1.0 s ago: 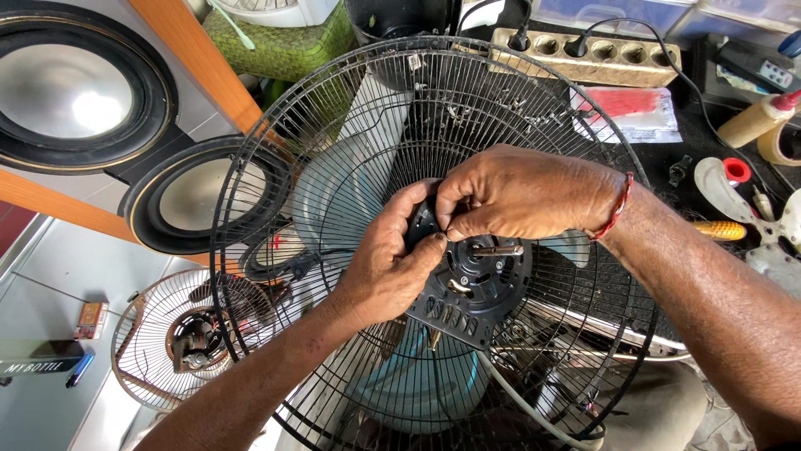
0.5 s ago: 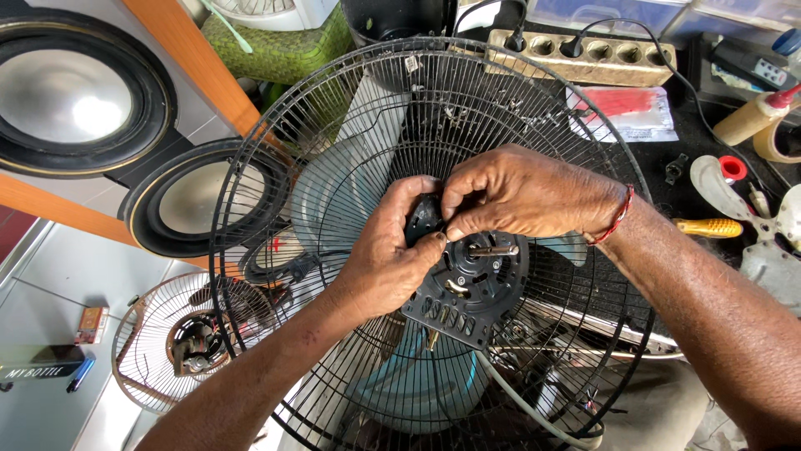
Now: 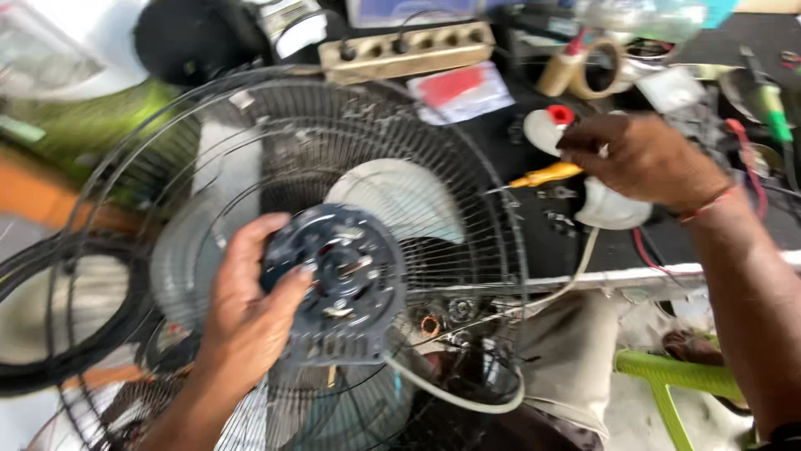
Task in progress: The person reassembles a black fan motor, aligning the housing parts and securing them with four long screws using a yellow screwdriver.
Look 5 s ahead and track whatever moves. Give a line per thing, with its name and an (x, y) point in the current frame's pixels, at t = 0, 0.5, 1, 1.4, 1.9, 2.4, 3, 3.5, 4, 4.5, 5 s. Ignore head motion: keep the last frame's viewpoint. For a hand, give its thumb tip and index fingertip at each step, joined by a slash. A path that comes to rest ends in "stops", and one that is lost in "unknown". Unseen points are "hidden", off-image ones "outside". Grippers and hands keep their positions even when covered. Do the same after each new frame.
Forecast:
yellow screwdriver: (548, 174) (524, 170) (523, 166) (442, 203) (357, 232) (354, 233) (339, 239) (326, 255) (334, 237) (300, 245) (303, 239)
black fan motor: (335, 282) (335, 290) (334, 289) (334, 291) stops
long metal screw: (312, 267) (307, 272) (304, 273) (306, 273) (289, 284) (288, 282) (288, 282) (283, 284) (273, 291) hidden hidden
left hand: (303, 276)/(284, 224) (296, 279)/(280, 229) (297, 280)/(284, 230) (297, 280)/(283, 230) (294, 279)/(283, 229) (295, 279)/(284, 229) (295, 279)/(281, 228) (296, 279)/(281, 228) (309, 288)/(298, 255) (311, 270)/(320, 250) (311, 272)/(319, 263)
right hand: (556, 160)/(555, 153) (554, 177)/(532, 164) (536, 181)/(537, 162) (461, 216)/(462, 181) (373, 252)/(364, 210) (369, 251)/(361, 209) (356, 267)/(334, 184) (351, 267)/(317, 205) (347, 248)/(319, 183) (352, 249)/(289, 225) (338, 248)/(290, 193)

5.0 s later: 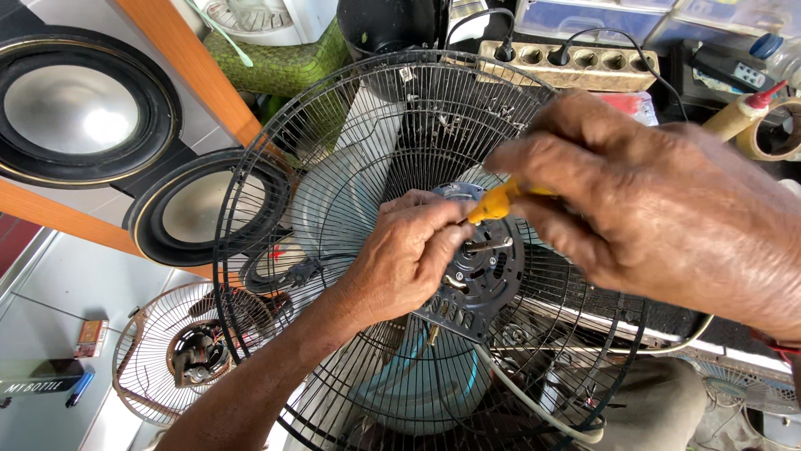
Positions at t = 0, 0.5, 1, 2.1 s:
yellow screwdriver: (503, 199) (519, 196) (510, 198) (510, 222)
left hand: (461, 236)/(469, 231) (472, 234)/(468, 222) (468, 226)/(468, 224) (424, 220)/(440, 231)
right hand: (525, 218)/(503, 156) (506, 224)/(518, 148) (535, 207)/(501, 158) (531, 223)/(556, 221)

